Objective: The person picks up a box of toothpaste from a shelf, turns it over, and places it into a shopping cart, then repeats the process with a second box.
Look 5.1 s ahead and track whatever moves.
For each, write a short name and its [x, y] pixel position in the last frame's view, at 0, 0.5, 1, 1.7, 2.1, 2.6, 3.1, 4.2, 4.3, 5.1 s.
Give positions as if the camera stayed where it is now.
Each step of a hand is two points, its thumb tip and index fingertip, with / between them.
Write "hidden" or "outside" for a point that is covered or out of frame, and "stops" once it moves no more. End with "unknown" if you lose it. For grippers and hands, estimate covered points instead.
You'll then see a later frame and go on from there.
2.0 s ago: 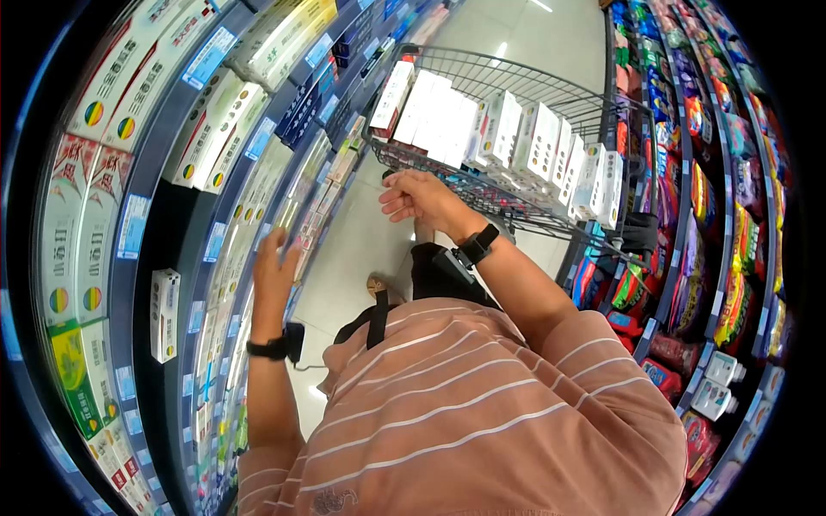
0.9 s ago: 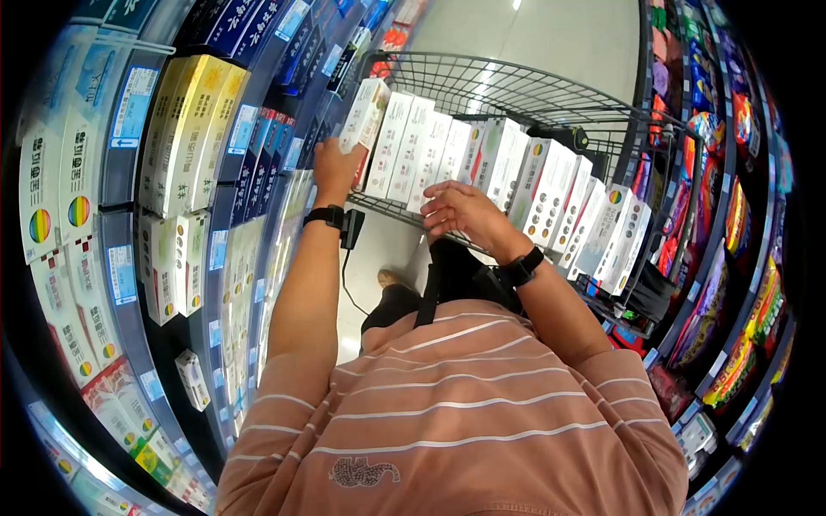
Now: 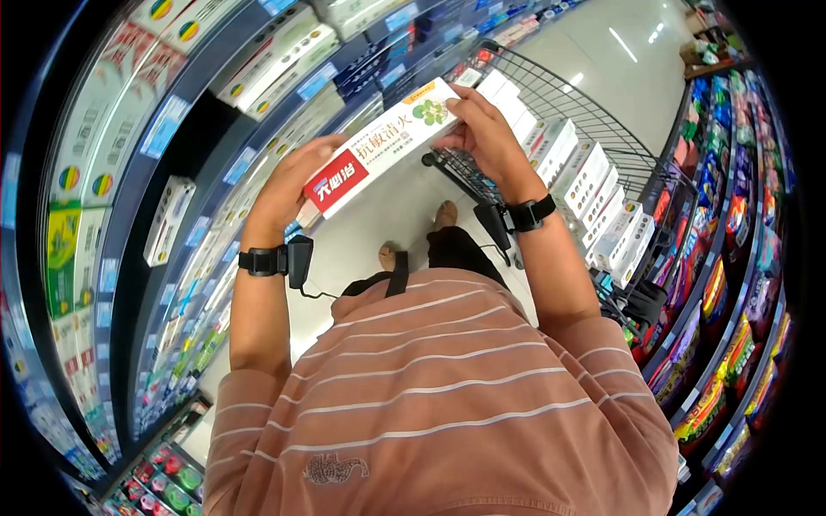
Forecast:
white and red toothpaste box: [381, 144] [298, 225] [275, 241] [260, 228] [268, 224] [279, 206] [286, 200] [246, 250] [247, 249] [271, 242]
left hand: [327, 147]/[343, 142] [229, 214]/[258, 193] [220, 222]/[252, 204] [226, 220]/[255, 205] [229, 214]/[250, 191] [238, 194]/[254, 176] [244, 187]/[261, 168] [225, 239]/[248, 221] [225, 238]/[251, 222] [236, 229]/[264, 216]
right hand: [452, 101]/[439, 93] [402, 135]/[374, 144] [386, 172]/[363, 148] [372, 180]/[357, 153] [376, 178]/[364, 154] [382, 176]/[372, 154] [389, 173]/[378, 154] [338, 197]/[330, 182] [341, 198]/[333, 181] [364, 198]/[355, 178]

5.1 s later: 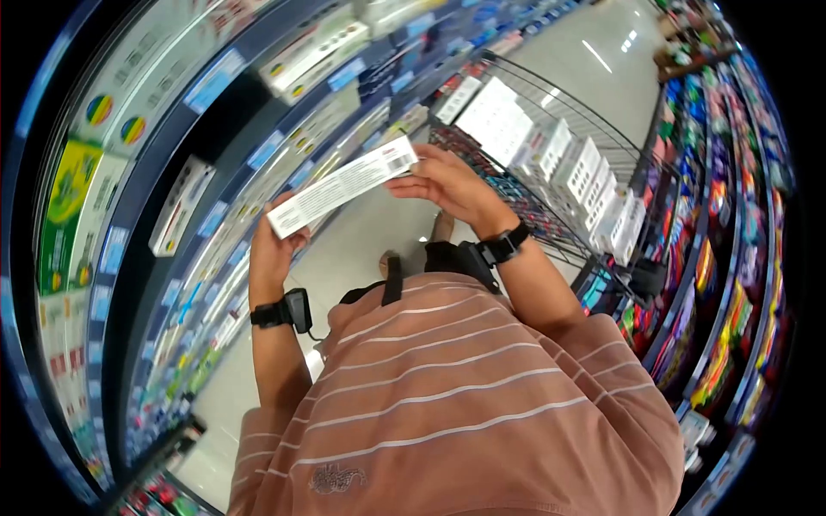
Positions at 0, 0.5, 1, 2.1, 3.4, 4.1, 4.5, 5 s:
white and red toothpaste box: [342, 186] [380, 177] [413, 174] [507, 164] [472, 86] [464, 91] stops
left hand: [265, 205]/[293, 195] [297, 183]/[326, 182] [344, 178]/[355, 170] [487, 164]/[478, 168] [468, 105]/[455, 90] [486, 132]/[475, 118] [479, 139]/[469, 125] [463, 148]/[457, 136]
right hand: [415, 163]/[398, 151] [456, 167]/[437, 143] [483, 161]/[465, 142] [552, 154]/[538, 144] [608, 194]/[597, 189] [632, 223]/[638, 234] [629, 221]/[636, 235] [626, 222]/[625, 237]

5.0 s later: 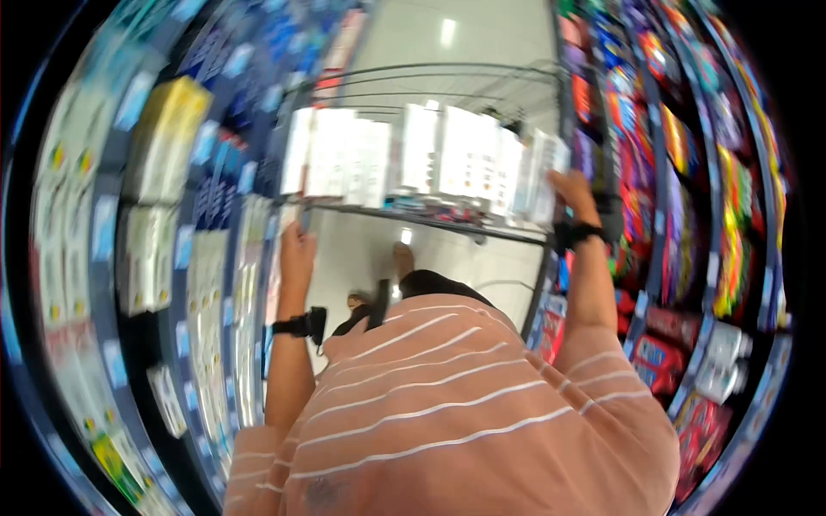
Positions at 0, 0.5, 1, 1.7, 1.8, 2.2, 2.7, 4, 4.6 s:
white and pale blue Natural toothpaste box: [549, 177] [356, 199] [225, 327] [215, 353] [216, 352] [214, 352] [214, 361] [214, 371] [217, 372]
left hand: [310, 237]/[301, 225] [327, 317]/[280, 261] [225, 369]/[210, 344] [201, 388]/[197, 363] [201, 386]/[198, 361] [195, 385]/[197, 361] [190, 389]/[211, 374] [191, 394]/[215, 386] [194, 392]/[217, 385]
right hand: [549, 173]/[558, 187] [360, 192]/[356, 196] [235, 297]/[247, 287] [237, 325]/[230, 303] [240, 323]/[230, 302] [236, 324]/[229, 287] [222, 327]/[228, 314] [232, 343]/[228, 318] [234, 344]/[230, 320]

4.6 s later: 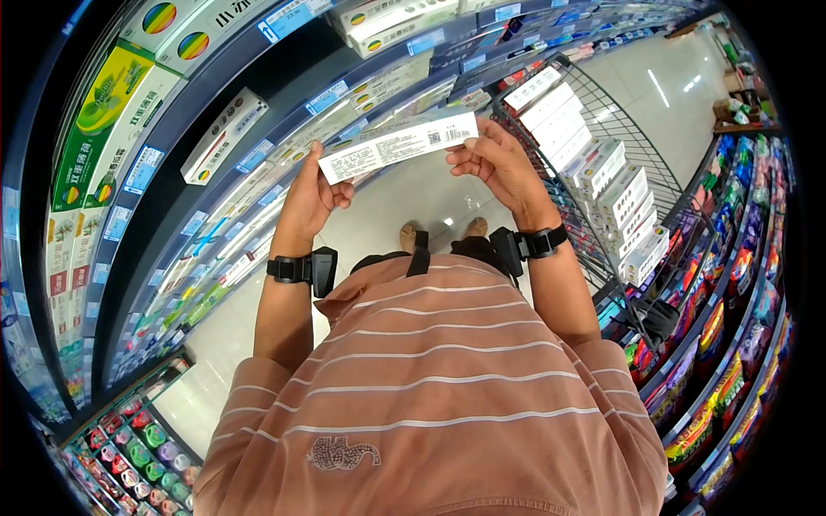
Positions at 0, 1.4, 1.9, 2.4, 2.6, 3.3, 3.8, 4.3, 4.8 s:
white and pale blue Natural toothpaste box: [398, 144] [310, 74] [305, 76] stops
small white toothpaste box with rainbow logo: [223, 135] [223, 135] [223, 135] [223, 135] [223, 135] [215, 161] [200, 174] stops
left hand: [313, 142]/[347, 162] [288, 99]/[267, 84] [291, 97]/[269, 78] [291, 96]/[273, 76] [270, 97]/[247, 84] [209, 180]/[196, 161] [261, 124]/[238, 102] [266, 119]/[252, 98] [245, 104]/[239, 98]
right hand: [470, 138]/[461, 123] [420, 101]/[409, 92] [429, 125]/[416, 118] [423, 134]/[409, 127] [426, 136]/[412, 129] [439, 141]/[425, 136] [432, 142]/[418, 137] [448, 143]/[435, 141] [470, 138]/[456, 136]

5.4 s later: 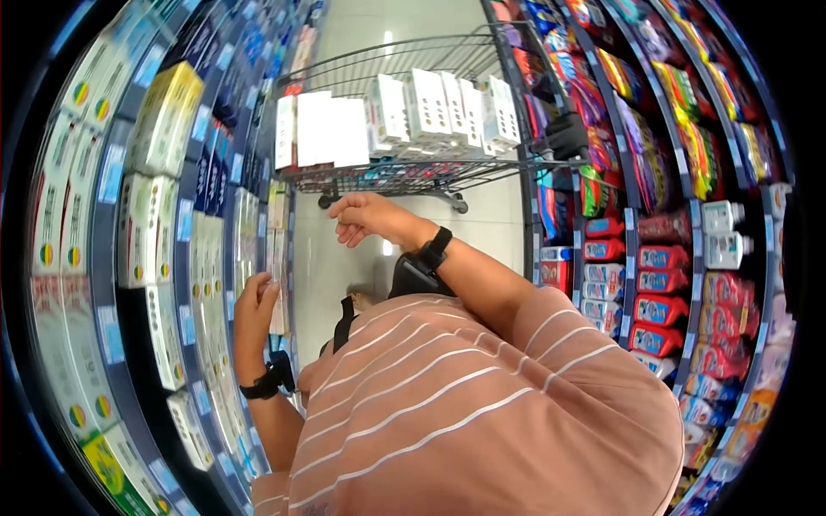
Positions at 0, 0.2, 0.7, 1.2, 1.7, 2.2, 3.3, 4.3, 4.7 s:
white and pale blue Natural toothpaste box: [502, 112] [502, 112] [498, 112] [499, 111] [497, 110] [472, 86] [252, 243] [256, 264] [255, 262]
left hand: [275, 287]/[270, 278] [287, 262]/[282, 252] [366, 185]/[355, 180] [390, 171]/[378, 168] [386, 181]/[374, 176] [342, 182]/[333, 179] [202, 320]/[230, 292] [204, 350]/[244, 314] [203, 349]/[245, 316]
right hand: [339, 214]/[334, 218] [406, 165]/[399, 168] [496, 130]/[508, 133] [496, 130]/[513, 128] [487, 131]/[501, 134] [510, 102]/[503, 109] [281, 157]/[276, 182] [272, 174]/[282, 206] [270, 173]/[280, 208]

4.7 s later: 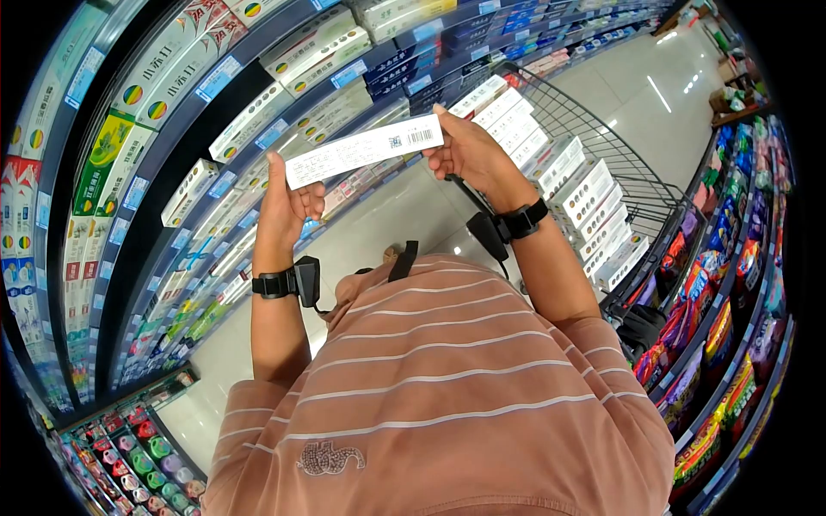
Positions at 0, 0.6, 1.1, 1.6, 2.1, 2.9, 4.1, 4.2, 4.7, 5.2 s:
white and pale blue Natural toothpaste box: [364, 148] [361, 141] [351, 146] [346, 148] [351, 153] [347, 148] [315, 147] [305, 150] [271, 148] [245, 122]
left hand: [267, 154]/[318, 169] [294, 163]/[306, 150] [292, 170]/[291, 146] [268, 162]/[289, 147] [293, 184]/[289, 152] [297, 189]/[285, 145] [270, 173]/[266, 149] [259, 171]/[262, 153] [261, 181]/[247, 151] [238, 156]/[225, 136]
right hand: [439, 107]/[420, 136] [436, 113]/[421, 122] [430, 116]/[415, 109] [425, 115]/[410, 109] [424, 144]/[412, 112] [419, 152]/[403, 108] [369, 123]/[369, 110] [353, 119]/[354, 114] [301, 111]/[309, 127] [321, 116]/[326, 126]

